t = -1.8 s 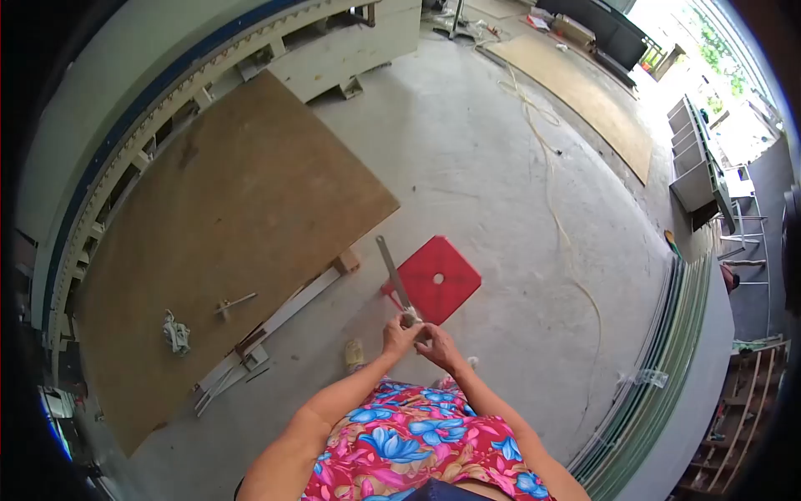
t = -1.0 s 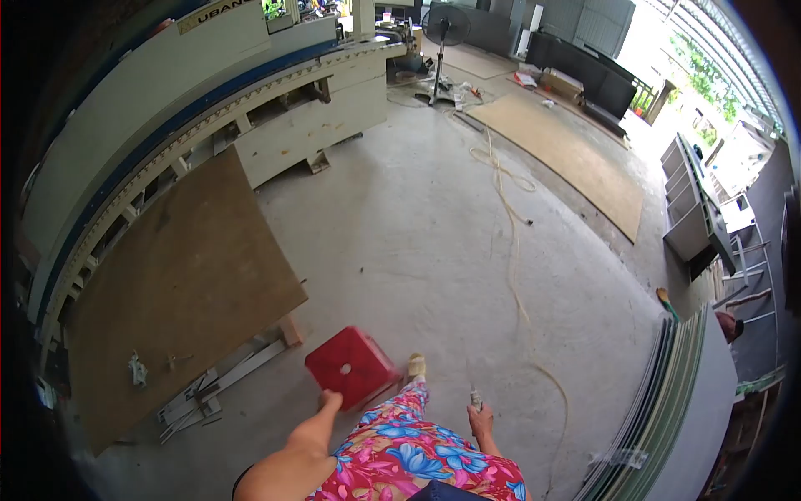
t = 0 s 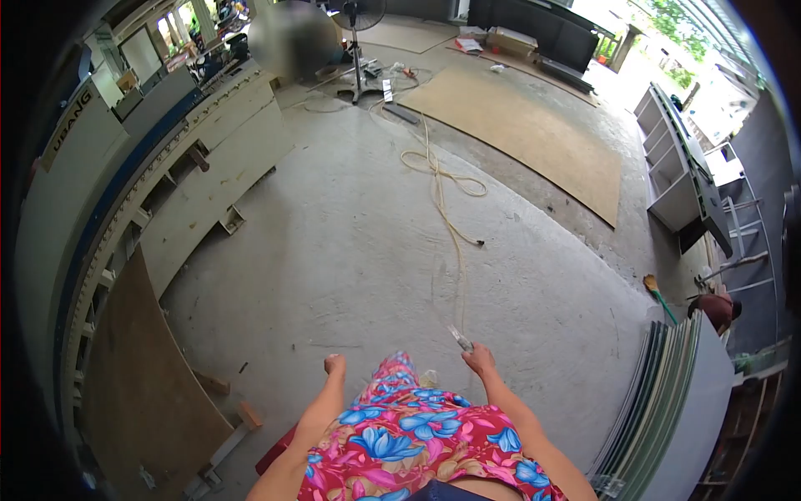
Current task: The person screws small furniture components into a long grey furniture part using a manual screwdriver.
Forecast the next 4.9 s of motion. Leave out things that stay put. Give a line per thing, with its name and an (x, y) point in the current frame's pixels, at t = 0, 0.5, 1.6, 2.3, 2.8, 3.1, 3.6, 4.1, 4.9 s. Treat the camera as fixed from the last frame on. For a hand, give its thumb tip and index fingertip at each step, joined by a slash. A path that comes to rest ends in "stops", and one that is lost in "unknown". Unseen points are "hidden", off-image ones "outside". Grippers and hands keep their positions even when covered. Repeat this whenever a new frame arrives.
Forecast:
long blade with cloth-wrapped handle: (461, 339) (489, 219) (553, 65) (519, 56) (492, 44) (480, 41) (457, 44) (437, 67) (434, 94)
left hand: (339, 353)/(338, 353) (369, 240)/(369, 246) (537, 72)/(538, 79) (503, 57)/(502, 62) (481, 51)/(482, 55) (471, 44)/(471, 49) (449, 46)/(450, 50) (435, 75)/(438, 78) (415, 121)/(406, 122)
right hand: (463, 354)/(470, 347) (492, 234)/(499, 234) (552, 72)/(554, 76) (518, 60)/(521, 63) (493, 48)/(495, 50) (480, 44)/(483, 46) (458, 46)/(460, 48) (443, 68)/(445, 68) (439, 93)/(442, 93)

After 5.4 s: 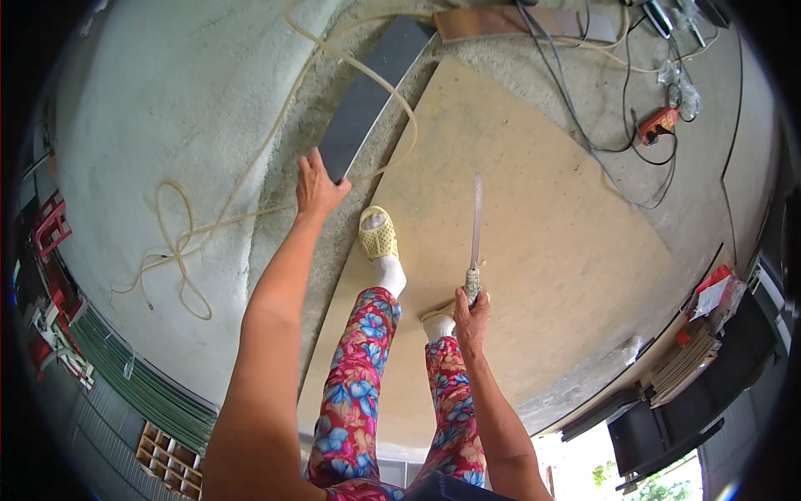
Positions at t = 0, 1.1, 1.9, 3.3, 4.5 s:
long blade with cloth-wrapped handle: (474, 254) (603, 456) (715, 459) (747, 416) hidden
long grey furniture panel: (369, 95) outside (713, 460) (747, 406) hidden
left hand: (340, 178)/(313, 149) outside unknown
right hand: (458, 291)/(462, 298) (574, 468)/(569, 469) (720, 463)/(722, 442) unknown

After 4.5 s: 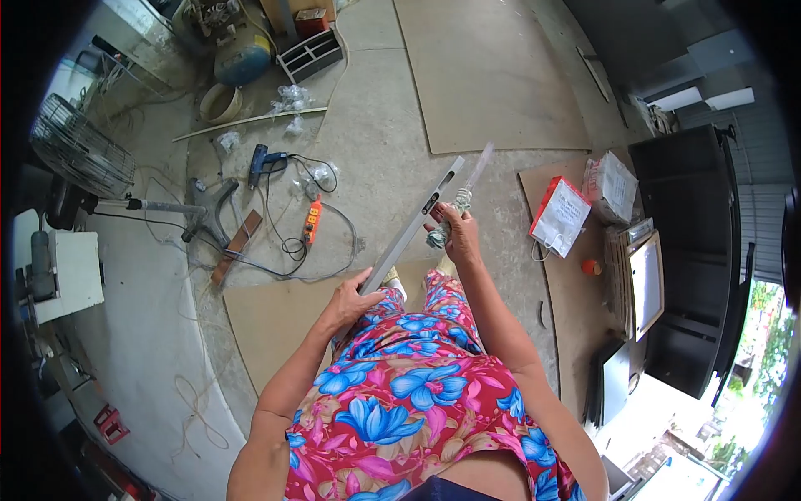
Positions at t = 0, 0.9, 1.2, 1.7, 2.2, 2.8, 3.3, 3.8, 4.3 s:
long blade with cloth-wrapped handle: (463, 198) (478, 150) (502, 150) (497, 104) outside outside outside outside outside
long grey furniture panel: (412, 225) (435, 189) (471, 161) (473, 108) outside outside outside outside outside
left hand: (384, 296)/(368, 268) (422, 264)/(392, 232) (454, 230)/(427, 200) (463, 166)/(438, 147) (405, 35)/(396, 24) outside outside outside outside
right hand: (442, 205)/(445, 205) (462, 166)/(463, 166) (496, 140)/(488, 142) (492, 90)/(480, 94) outside outside outside outside outside

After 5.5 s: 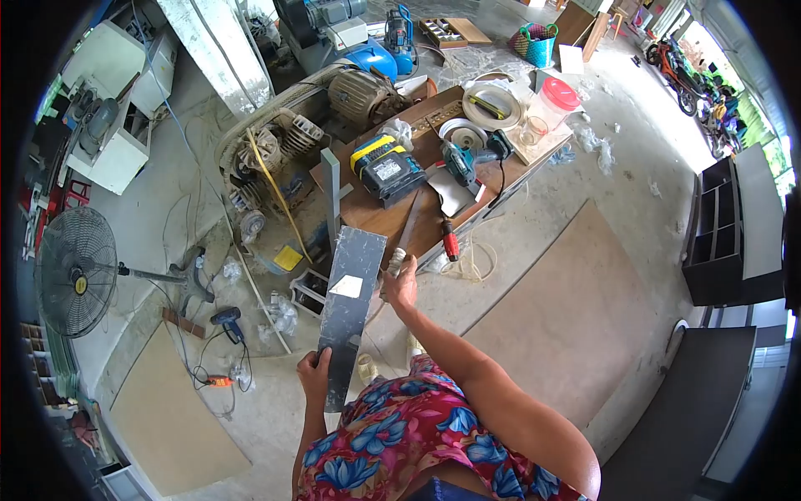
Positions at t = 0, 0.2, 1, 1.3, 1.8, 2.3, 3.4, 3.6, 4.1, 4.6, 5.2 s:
long grey furniture panel: (347, 313) (347, 313) (345, 315) (344, 316) (340, 316) (330, 331) (354, 482) outside outside outside outside
red and black screwdriver: (448, 234) (448, 234) (453, 225) (446, 235) (446, 268) (400, 295) (343, 452) (340, 487) outside outside outside
left hand: (327, 349)/(318, 368) (328, 349)/(319, 369) (326, 354)/(320, 373) (326, 354)/(319, 374) (322, 354)/(317, 372) (322, 372)/(320, 388) (379, 499)/outside outside outside outside outside
right hand: (386, 273)/(411, 256) (385, 271)/(413, 256) (450, 239)/(460, 221) (446, 245)/(450, 233) (443, 290)/(453, 266) (419, 312)/(407, 290) (355, 453)/(340, 447) (347, 487)/(335, 483) outside outside outside

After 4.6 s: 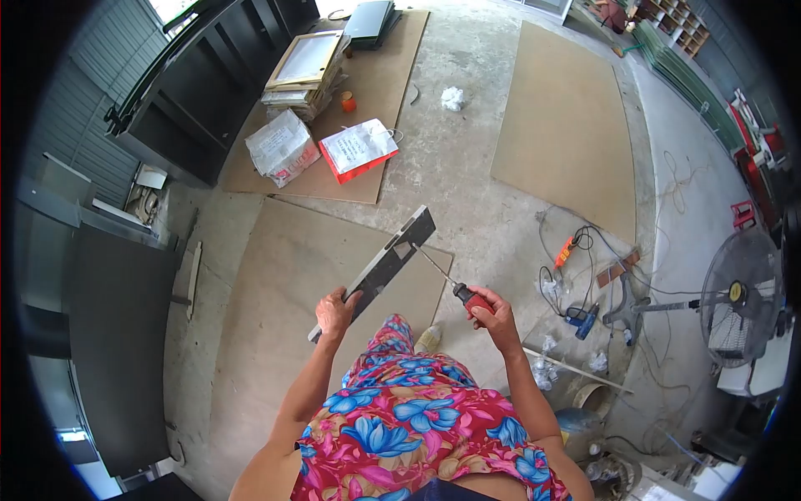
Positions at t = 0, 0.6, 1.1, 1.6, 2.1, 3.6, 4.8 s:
long grey furniture panel: (378, 273) (385, 188) (412, 156) (462, 152) (500, 162) (445, 271) (429, 268)
red and black screwdriver: (462, 292) (462, 181) (506, 146) (503, 174) (500, 177) (563, 274) (506, 236)
left hand: (361, 294)/(345, 300) (367, 201)/(353, 204) (388, 164)/(375, 163) (433, 156)/(419, 154) (451, 164)/(446, 156) (430, 276)/(426, 270) (416, 276)/(410, 269)
right hand: (474, 308)/(470, 289) (476, 187)/(476, 182) (533, 140)/(523, 148) (521, 153)/(516, 163) (522, 156)/(518, 164) (588, 258)/(586, 260) (514, 212)/(516, 213)

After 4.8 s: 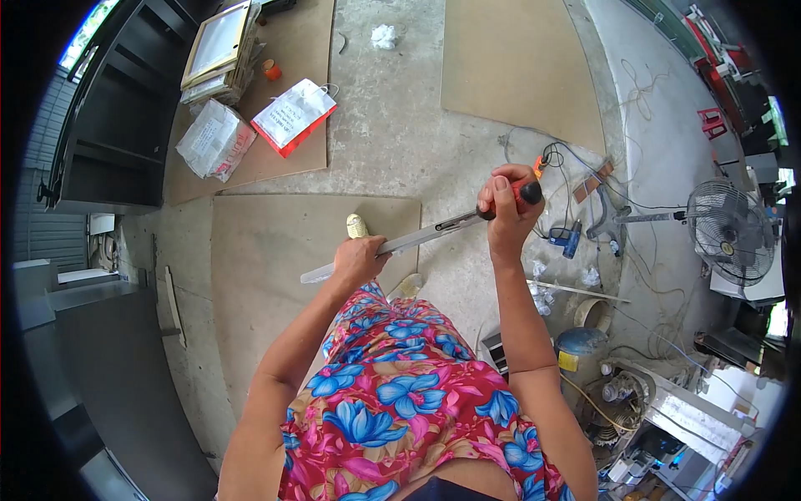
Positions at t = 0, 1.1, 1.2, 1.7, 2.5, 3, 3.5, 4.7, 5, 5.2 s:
red and black screwdriver: (488, 209) (491, 216) (491, 217) (482, 201) (473, 196) (472, 194) (475, 190) (495, 205) (508, 201) (508, 200)
left hand: (389, 256)/(381, 250) (395, 252)/(390, 245) (395, 252)/(390, 245) (397, 255)/(391, 248) (396, 254)/(387, 250) (395, 254)/(389, 244) (391, 250)/(385, 243) (400, 250)/(395, 241) stops

